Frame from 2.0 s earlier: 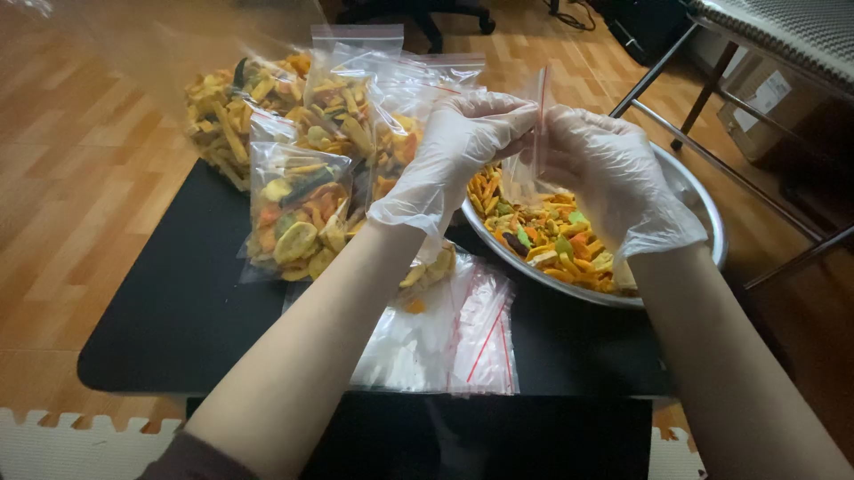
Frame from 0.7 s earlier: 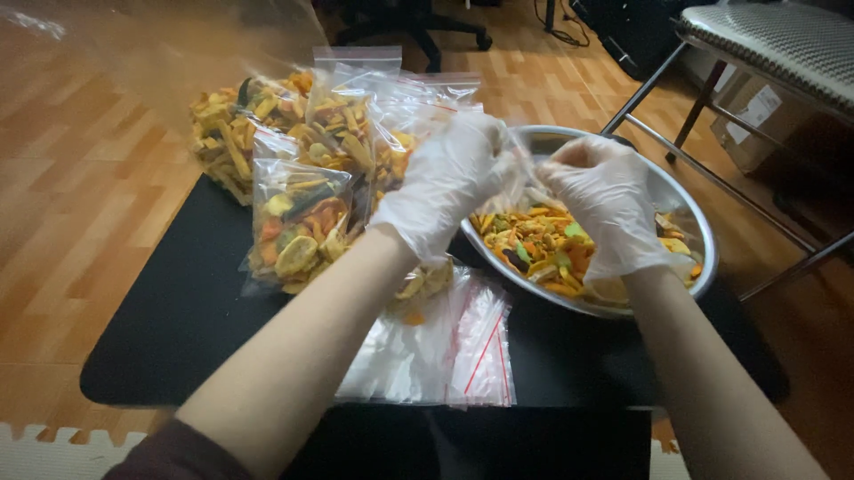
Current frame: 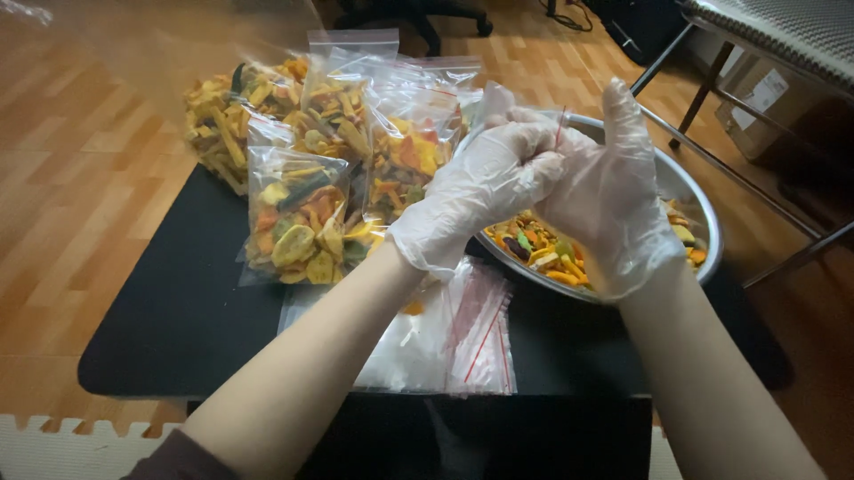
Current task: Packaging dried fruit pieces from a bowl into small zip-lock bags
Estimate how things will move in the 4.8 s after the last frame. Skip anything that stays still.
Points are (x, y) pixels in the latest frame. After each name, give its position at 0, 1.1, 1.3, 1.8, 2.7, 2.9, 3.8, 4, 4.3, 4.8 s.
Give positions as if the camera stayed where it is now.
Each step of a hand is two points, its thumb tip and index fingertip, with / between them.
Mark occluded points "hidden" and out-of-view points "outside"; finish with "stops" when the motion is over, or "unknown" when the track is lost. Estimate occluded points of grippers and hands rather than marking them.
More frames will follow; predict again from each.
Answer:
small clear zip-lock bag with red seal: (520, 131) (524, 124) (537, 113) (533, 105) (510, 125) (515, 124) (489, 163) (490, 152) (486, 144) (489, 142)
left hand: (555, 165)/(564, 168) (574, 155)/(588, 142) (569, 167)/(552, 182) (572, 164)/(550, 187) (564, 155)/(553, 168) (571, 190)/(559, 187) (503, 185)/(506, 110) (488, 191)/(482, 144) (489, 170)/(474, 130) (508, 165)/(474, 139)
right hand: (614, 79)/(500, 109) (610, 57)/(497, 84) (631, 52)/(516, 62) (617, 39)/(515, 57) (590, 64)/(468, 103) (609, 56)/(482, 89) (585, 70)/(488, 116) (585, 77)/(504, 130) (567, 250)/(534, 206) (548, 222)/(525, 194)

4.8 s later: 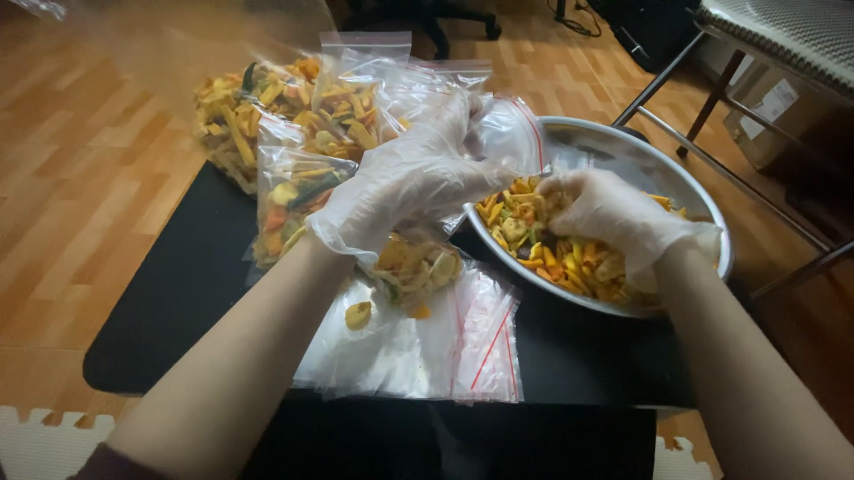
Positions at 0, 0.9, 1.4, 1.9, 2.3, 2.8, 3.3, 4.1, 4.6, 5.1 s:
small clear zip-lock bag with red seal: (496, 149) (514, 168) (517, 177) (519, 176) (521, 174) (515, 169) (535, 184) (524, 183) (518, 188) (533, 170)
handful of dried fruit pieces: (558, 203) (563, 126) (561, 141) hidden hidden hidden hidden hidden hidden hidden
handful of dried fruit pieces: hidden hidden hidden hidden hidden (552, 211) (604, 115) (560, 126) hidden hidden
left hand: (516, 173)/(481, 145) (567, 166)/(510, 174) (557, 171)/(507, 162) (553, 170)/(510, 152) (544, 177)/(503, 141) (541, 169)/(501, 143) (565, 176)/(538, 147) (551, 174)/(527, 146) (560, 177)/(529, 116) (551, 184)/(526, 124)
right hand: (553, 229)/(530, 200) (570, 96)/(562, 89) (557, 112)/(547, 115) (555, 179)/(543, 159) (523, 272)/(509, 226) (531, 237)/(528, 199) (587, 136)/(569, 112) (591, 72)/(564, 89) (569, 170)/(553, 170) (570, 100)/(566, 95)

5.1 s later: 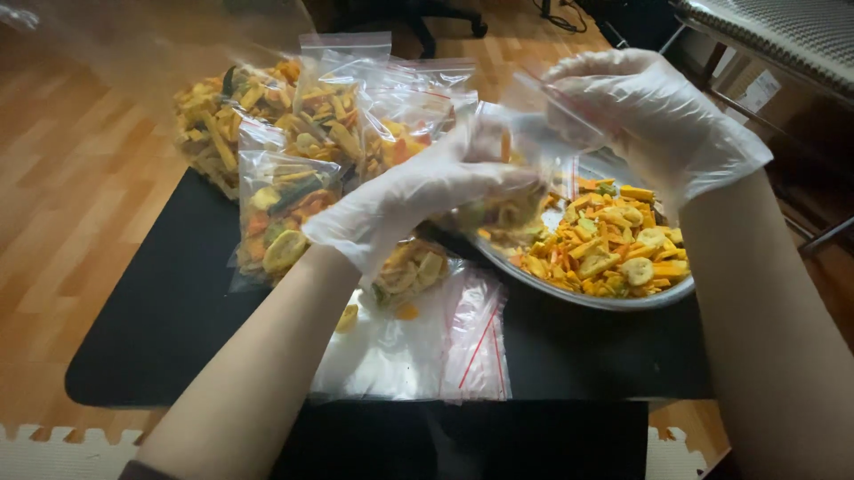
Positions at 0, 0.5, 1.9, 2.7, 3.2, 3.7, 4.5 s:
small clear zip-lock bag with red seal: (518, 167) (494, 132) (447, 151) (448, 146) (446, 146) (444, 152) (457, 159)
handful of dried fruit pieces: hidden hidden hidden (492, 209) (511, 197) (537, 123) (525, 128)
left hand: (534, 181)/(511, 121) (446, 154)/(471, 139) (395, 152)/(411, 147) (395, 147)/(408, 147) (400, 156)/(409, 152) (402, 158)/(415, 155) (427, 162)/(435, 163)
right hand: (552, 96)/(548, 91) (558, 89)/(556, 67) (509, 233)/(496, 207) (476, 232)/(459, 201) (508, 209)/(493, 194) (535, 131)/(522, 111) (538, 132)/(520, 107)

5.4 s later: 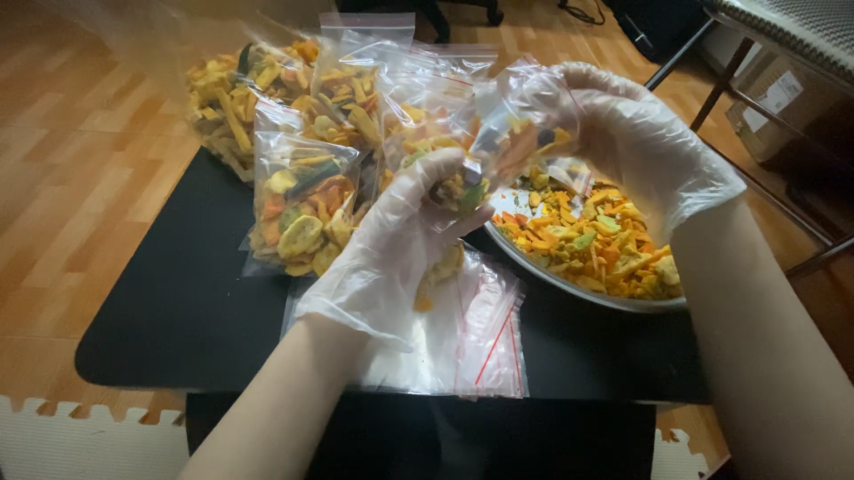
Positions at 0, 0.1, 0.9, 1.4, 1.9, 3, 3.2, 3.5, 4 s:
small clear zip-lock bag with red seal: (494, 147) (485, 147) (514, 155) (515, 157) (513, 159) (522, 161) (523, 158) (526, 155) (530, 155)
handful of dried fruit pieces: (528, 141) (515, 152) hidden hidden hidden hidden hidden hidden hidden
handful of dried fruit pieces: hidden hidden hidden hidden (551, 219) (550, 137) (552, 147) (539, 152) hidden
left hand: (448, 163)/(460, 154) (445, 180)/(460, 160) (526, 170)/(483, 73) (531, 182)/(499, 84) (549, 185)/(502, 60) (548, 186)/(519, 65) (556, 183)/(517, 67) (548, 188)/(522, 74) (561, 186)/(526, 77)
right hand: (548, 112)/(542, 86) (543, 129)/(543, 87) (571, 175)/(563, 169) (554, 187)/(543, 183) (528, 245)/(512, 208) (548, 131)/(550, 131) (560, 106)/(550, 147) (551, 130)/(532, 109) (603, 80)/(552, 79)

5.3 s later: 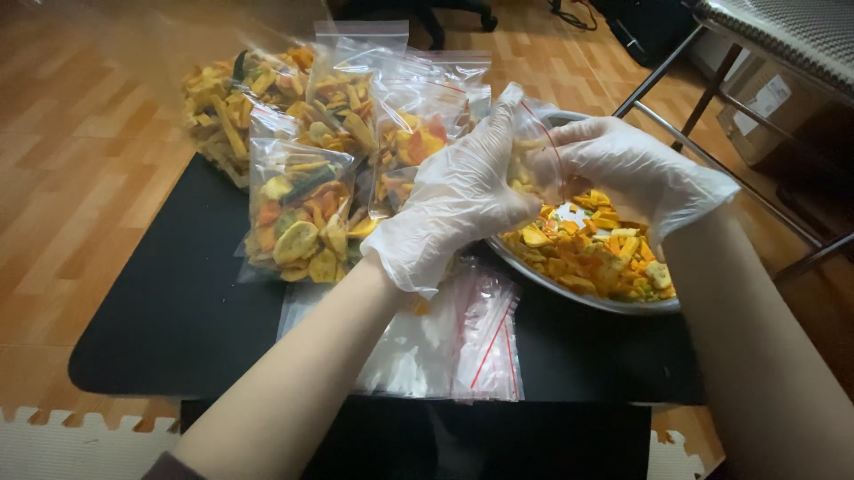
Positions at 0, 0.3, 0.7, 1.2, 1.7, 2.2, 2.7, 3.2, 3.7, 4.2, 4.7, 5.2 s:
small clear zip-lock bag with red seal: (520, 167) (494, 178) (482, 174) (483, 175) (479, 176) (485, 181) (483, 179) (485, 180) (504, 189) (490, 172) (474, 177) (468, 182)
handful of dried fruit pieces: hidden hidden hidden (566, 211) (550, 125) (547, 133) (544, 135) (534, 167) hidden hidden hidden hidden
left hand: (534, 201)/(514, 85) (553, 149)/(534, 133) (514, 102)/(513, 119) (502, 95)/(503, 114) (505, 102)/(510, 109) (521, 131)/(523, 128) (539, 123)/(537, 122) (532, 115)/(532, 116) (514, 146)/(506, 145) (482, 81)/(491, 98) (504, 105)/(500, 101) (510, 112)/(518, 109)
right hand: (529, 172)/(517, 160) (535, 157)/(517, 154) (559, 200)/(549, 197) (553, 217)/(552, 215) (547, 134)/(536, 118) (542, 138)/(539, 129) (547, 145)/(543, 129) (539, 164)/(512, 147) (563, 135)/(549, 129) (546, 89)/(538, 106) (522, 107)/(527, 122) (519, 120)/(525, 122)

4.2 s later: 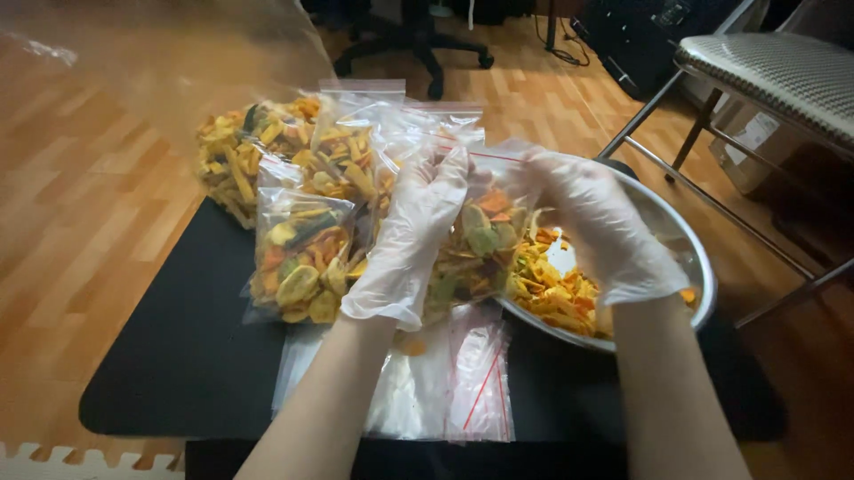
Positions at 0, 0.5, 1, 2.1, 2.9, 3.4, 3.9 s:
small clear zip-lock bag with red seal: (480, 224) (464, 231) (459, 235) (461, 228) (465, 228) (468, 228) (470, 204)
left hand: (471, 143)/(480, 157) (489, 170)/(487, 164) (494, 175)/(503, 170) (431, 161)/(437, 168) (446, 158)/(457, 161) (455, 167)/(462, 177) (445, 130)/(447, 134)
right hand: (528, 153)/(523, 165) (507, 168)/(513, 181) (504, 179)/(511, 180) (526, 172)/(519, 184) (516, 173)/(510, 180) (503, 169)/(500, 171) (470, 242)/(466, 219)

